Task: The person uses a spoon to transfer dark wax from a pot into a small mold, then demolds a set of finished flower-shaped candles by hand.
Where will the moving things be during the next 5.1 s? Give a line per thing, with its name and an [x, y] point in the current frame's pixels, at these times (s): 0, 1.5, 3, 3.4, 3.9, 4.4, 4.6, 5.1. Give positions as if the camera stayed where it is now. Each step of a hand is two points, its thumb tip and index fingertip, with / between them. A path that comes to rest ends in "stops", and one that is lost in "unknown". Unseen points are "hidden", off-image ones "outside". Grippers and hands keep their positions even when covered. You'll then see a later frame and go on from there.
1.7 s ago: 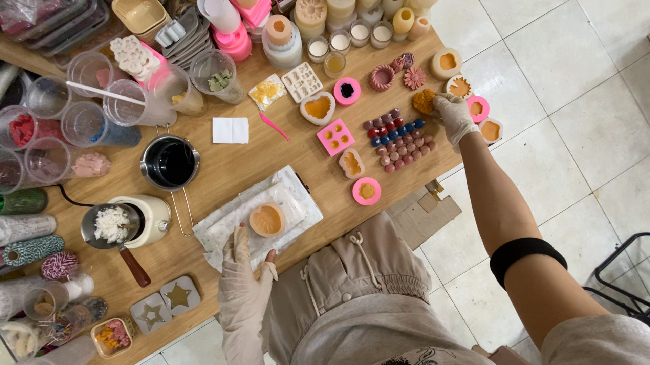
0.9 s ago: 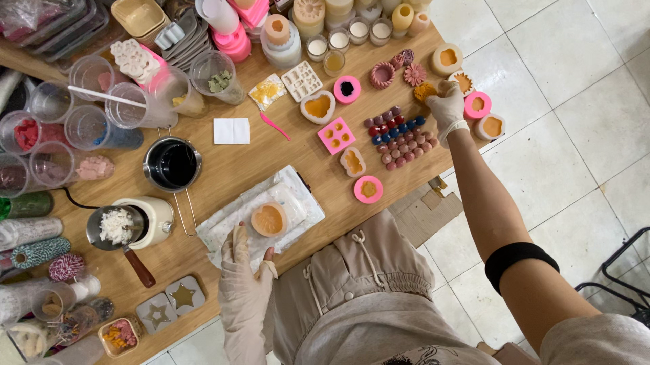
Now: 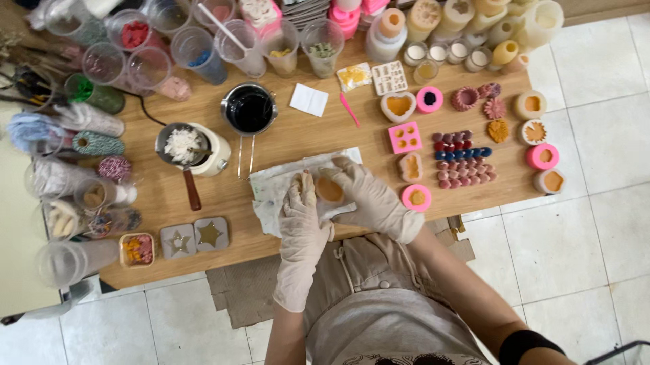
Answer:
steel pot of dark wax: [249, 108] [261, 100] [283, 184] [283, 184] [282, 186] [288, 179] stops
small metal spoon: hidden [270, 87] hidden [315, 158] [318, 162] stops
left hand: [328, 224]/[303, 173] [270, 150]/[270, 151] [299, 246]/[295, 247] [297, 247]/[291, 246] [296, 247]/[289, 248] [300, 238]/[293, 239] stops
right hand: [334, 221]/[328, 168] [330, 147]/[337, 115] [286, 197]/[268, 171] [317, 162]/[312, 160] [326, 150]/[322, 161] [336, 148]/[332, 163] stops

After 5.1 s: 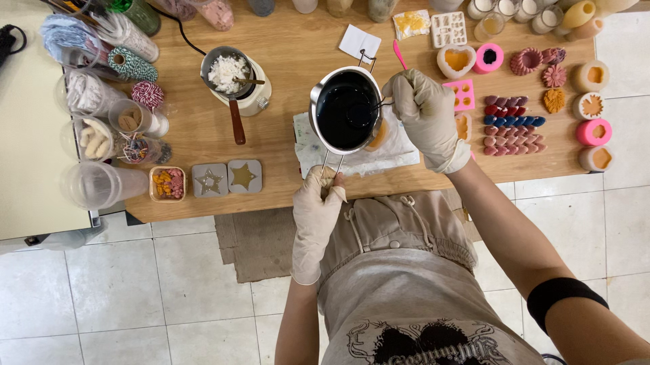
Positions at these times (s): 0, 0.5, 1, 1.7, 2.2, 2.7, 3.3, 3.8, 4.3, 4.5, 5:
steel pot of dark wax: [345, 109] [338, 107] [333, 106] [330, 104] [333, 106] [341, 107] [349, 109] [348, 110] [338, 107] stops
small metal spoon: [360, 114] [365, 117] [374, 130] [377, 124] [385, 118] [357, 102] [356, 113] [359, 112] [370, 120] [375, 126] [381, 124]
left hand: [341, 183]/[336, 179] [336, 177]/[331, 179] [333, 173]/[326, 176] [330, 174]/[324, 175] [331, 176]/[326, 176] [337, 180]/[332, 180] [343, 180]/[337, 179] [343, 179]/[336, 179] [334, 176]/[328, 177] stops
right hand: [401, 81]/[391, 97] [411, 84]/[400, 100] [419, 100]/[408, 115] [397, 138]/[392, 134] [422, 108]/[421, 117] [389, 93]/[388, 97] [397, 83]/[388, 96] [402, 85]/[393, 99] [418, 92]/[406, 106] [425, 99]/[414, 114] [409, 129]/[406, 129]

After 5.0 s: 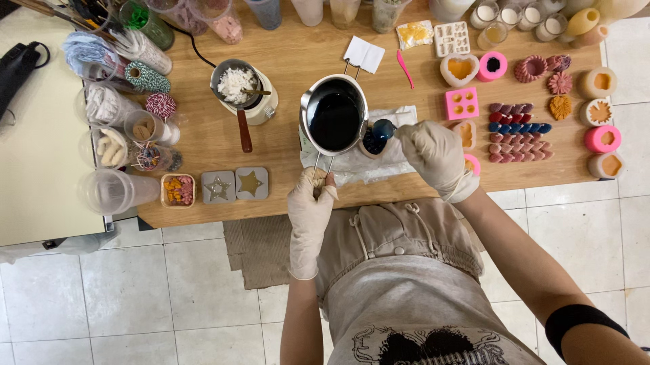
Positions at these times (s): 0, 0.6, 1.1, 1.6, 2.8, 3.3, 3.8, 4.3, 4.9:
steel pot of dark wax: [334, 115] [336, 113] [344, 114] [349, 115] [338, 116] [334, 115] [333, 113] [339, 113] [344, 114]
small metal spoon: [383, 130] [385, 121] [360, 114] [362, 120] [376, 131] [379, 135] [381, 128] [358, 111] [357, 120]
right hand: [409, 133]/[405, 133] [422, 119]/[422, 126] [385, 110]/[385, 110] [393, 97]/[388, 105] [421, 108]/[416, 123] [404, 136]/[403, 134] [406, 143]/[413, 139] [401, 90]/[397, 97] [387, 96]/[383, 103]

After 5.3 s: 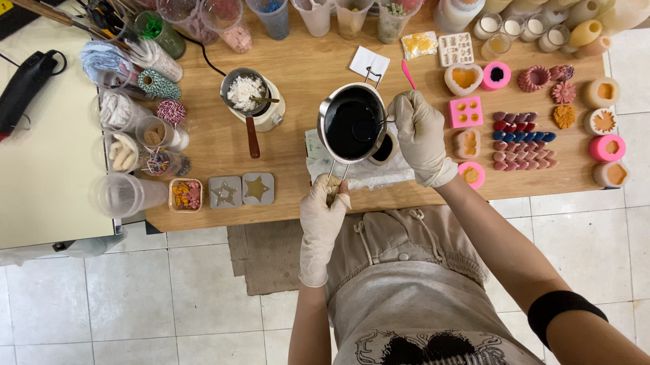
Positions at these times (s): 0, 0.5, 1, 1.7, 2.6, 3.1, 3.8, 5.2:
steel pot of dark wax: [351, 123] [349, 123] [340, 123] [329, 120] [318, 85] [305, 63] [311, 66] [312, 69]
small metal spoon: [364, 130] [374, 133] [384, 142] [384, 138] [331, 102] [323, 74] stops
left hand: [347, 185]/[341, 190] [345, 186]/[340, 188] [338, 184]/[333, 186] [332, 181]/[330, 184] [315, 147]/[315, 139] [305, 122]/[303, 117] [311, 119]/[309, 117] [316, 185]/[282, 174]
right hand: [403, 101]/[397, 111] [417, 107]/[410, 118] [420, 124]/[415, 131] [401, 163]/[394, 157] [348, 78]/[346, 77] [369, 63]/[368, 54] [407, 113]/[404, 93] [373, 164]/[359, 150]

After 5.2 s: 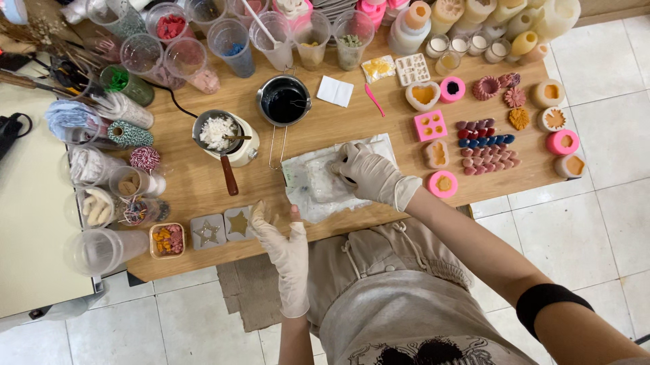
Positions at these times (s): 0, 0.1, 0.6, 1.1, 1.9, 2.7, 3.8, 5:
small heart-shaped silicone mold: [347, 167] [348, 167] [347, 164] [354, 152] [393, 115] [374, 105] [371, 95] hidden
thin pink plastic tool: [374, 99] [374, 99] [374, 99] [374, 99] [374, 99] [351, 106] [353, 111] [364, 109]
left hand: [295, 209]/[261, 203] [301, 208]/[267, 202] [310, 208]/[276, 201] [312, 207]/[279, 197] [362, 134]/[380, 111] [344, 134]/[367, 117] [349, 145]/[365, 120] [351, 193]/[353, 164]
right hand: [349, 182]/[334, 171] [347, 181]/[333, 171] [350, 185]/[332, 170] [364, 170]/[342, 158] [400, 130]/[380, 111] [381, 119]/[365, 105] [380, 110]/[361, 97] [347, 83]/[346, 64]

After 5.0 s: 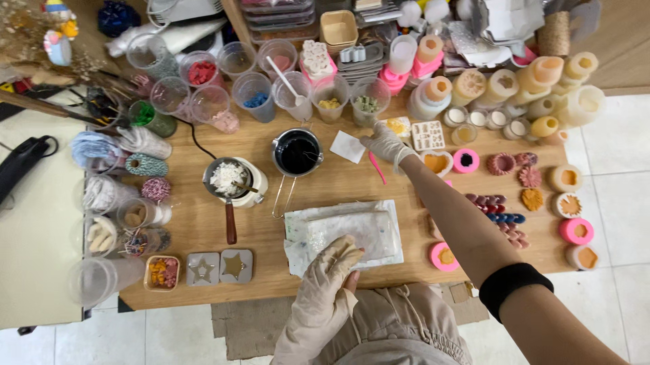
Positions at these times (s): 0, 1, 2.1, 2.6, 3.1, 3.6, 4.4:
white flower mold with orange wax: [569, 205] [569, 205] [569, 205] [569, 205] [566, 198] [563, 192] [463, 241]
left hand: [354, 277]/[359, 252] [348, 298]/[363, 276] [421, 287]/[440, 250] [434, 282]/[449, 240] [414, 280]/[420, 241] [411, 271]/[416, 231] [452, 263]/[445, 241]
right hand: [363, 139]/[364, 119] [467, 161]/[466, 151] [544, 245]/[544, 234] [556, 246]/[566, 236] [545, 194]/[584, 165] [552, 202]/[571, 186] [448, 269]/[495, 221]

